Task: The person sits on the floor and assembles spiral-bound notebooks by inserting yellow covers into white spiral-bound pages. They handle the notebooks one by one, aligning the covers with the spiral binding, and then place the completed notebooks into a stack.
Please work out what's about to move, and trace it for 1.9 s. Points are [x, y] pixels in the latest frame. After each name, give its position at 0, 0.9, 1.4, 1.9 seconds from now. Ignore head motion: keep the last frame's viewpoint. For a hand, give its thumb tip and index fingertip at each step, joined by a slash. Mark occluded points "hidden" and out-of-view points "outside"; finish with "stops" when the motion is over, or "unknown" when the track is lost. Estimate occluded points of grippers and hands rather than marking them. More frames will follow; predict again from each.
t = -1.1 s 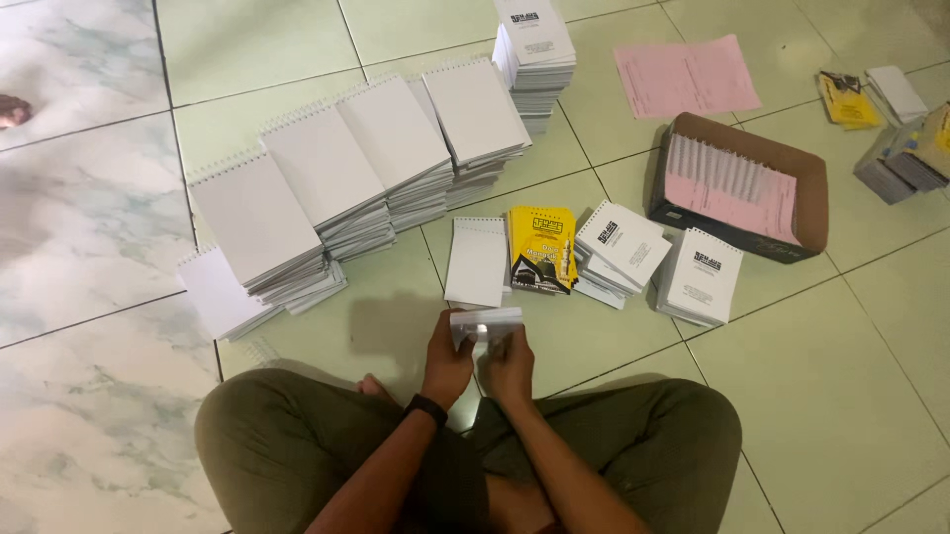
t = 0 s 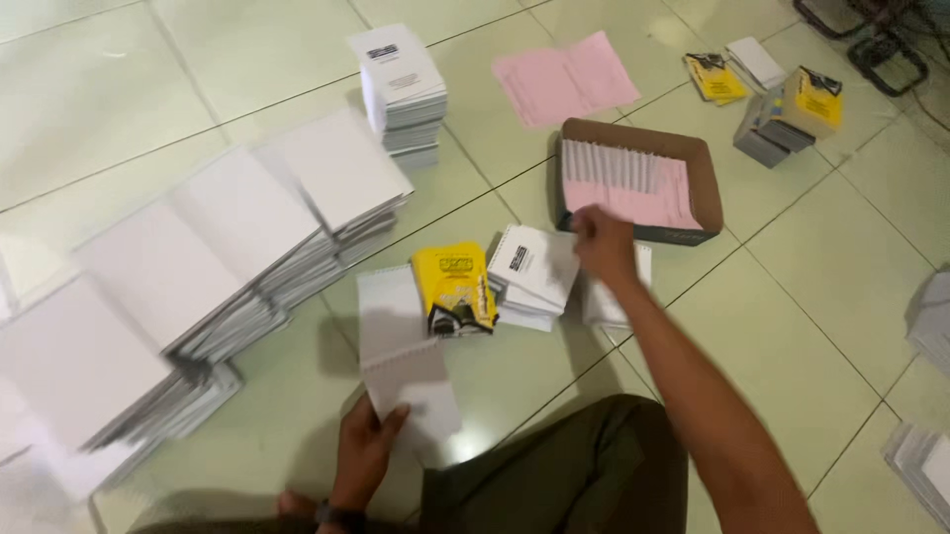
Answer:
white hole-punched notebook pages: [411, 395] [333, 466] [290, 427] [131, 404]
white spiral binding wire: hidden [608, 164] [559, 185] [351, 381]
left hand: [401, 405]/[402, 388] [325, 479]/[302, 460] [283, 448]/[285, 431] [133, 428]/[129, 439]
right hand: [581, 230]/[573, 227] [612, 165]/[622, 165] [551, 218]/[563, 210] [330, 394]/[339, 373]

